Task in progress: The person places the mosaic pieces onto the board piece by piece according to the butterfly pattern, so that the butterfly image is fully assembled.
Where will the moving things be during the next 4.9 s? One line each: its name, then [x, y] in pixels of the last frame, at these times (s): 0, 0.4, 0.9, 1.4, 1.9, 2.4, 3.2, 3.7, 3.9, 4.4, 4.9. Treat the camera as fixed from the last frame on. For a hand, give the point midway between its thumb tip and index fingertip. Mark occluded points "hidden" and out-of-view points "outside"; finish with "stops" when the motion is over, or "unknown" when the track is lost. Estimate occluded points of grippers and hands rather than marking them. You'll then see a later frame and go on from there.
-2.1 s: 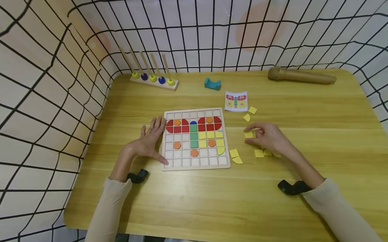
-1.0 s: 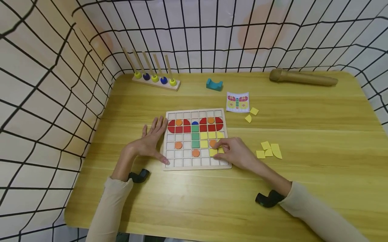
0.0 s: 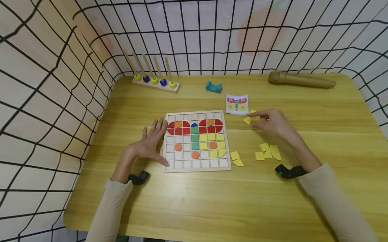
yellow quarter-circle tile: [247, 120] [244, 124] [242, 125] [222, 140] [205, 154] stops
yellow square tile: [252, 112] [252, 112] [252, 112] [252, 112] [252, 112] [252, 112] [253, 113] [255, 116] [224, 123] [188, 138] [186, 139]

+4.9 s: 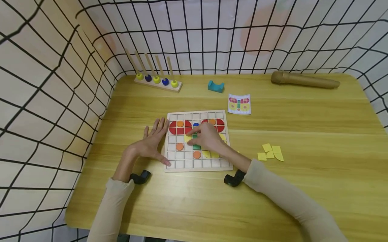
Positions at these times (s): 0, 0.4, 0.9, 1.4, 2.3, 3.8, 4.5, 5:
yellow square tile: [277, 149] [277, 149] [277, 149] [277, 150] [276, 144] [180, 139] stops
right hand: [190, 139] [237, 136] [279, 150] [280, 150] [277, 144] [190, 134] [268, 148] [269, 147]

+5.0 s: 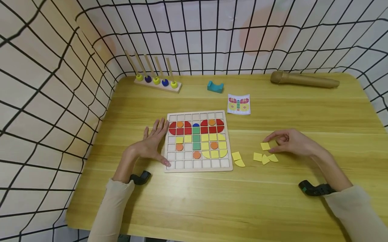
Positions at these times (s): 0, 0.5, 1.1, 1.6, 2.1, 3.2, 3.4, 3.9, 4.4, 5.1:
yellow square tile: [265, 146] [264, 143] [203, 146] [188, 146] stops
yellow quarter-circle tile: [239, 163] [239, 163] [239, 163] [239, 163] [239, 163] [239, 163] [239, 163] [239, 163] [242, 159] [190, 155]
right hand: [269, 147] [266, 144] [208, 147] [191, 147] [184, 142] [244, 138] [259, 149] [244, 164] [244, 161] [192, 156]

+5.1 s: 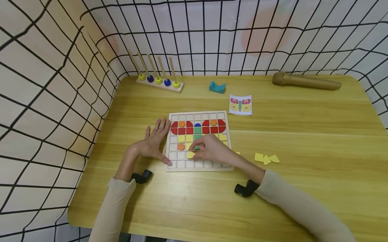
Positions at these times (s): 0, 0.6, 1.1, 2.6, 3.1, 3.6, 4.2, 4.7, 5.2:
yellow square tile: hidden hidden hidden [259, 157] [240, 152] [182, 156] stops
right hand: [193, 155] [191, 155] [190, 155] [263, 158] [244, 154] [189, 157] [185, 157] [190, 152] [270, 154]

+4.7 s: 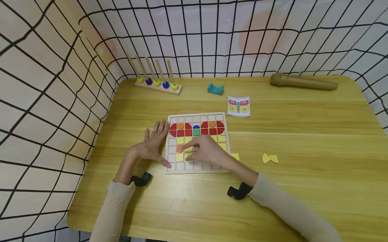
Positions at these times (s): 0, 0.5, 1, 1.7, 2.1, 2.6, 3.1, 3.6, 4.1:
yellow quarter-circle tile: [273, 159] [273, 159] [275, 158] [230, 155] [177, 158] [171, 158] stops
right hand: [189, 154] [269, 155] [279, 160] [233, 157] [182, 159] [175, 159] [175, 158] [194, 147] [240, 156]

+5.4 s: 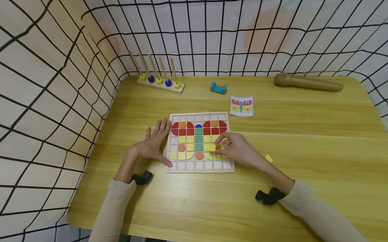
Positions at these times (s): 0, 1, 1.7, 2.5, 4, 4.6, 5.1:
yellow square tile: [212, 147] [173, 148] stops
yellow quarter-circle tile: [269, 158] [269, 158] [269, 158] [269, 160] [175, 141] stops
right hand: [216, 149] [178, 149] [185, 143] [270, 159] [177, 141] [174, 148] [181, 137]

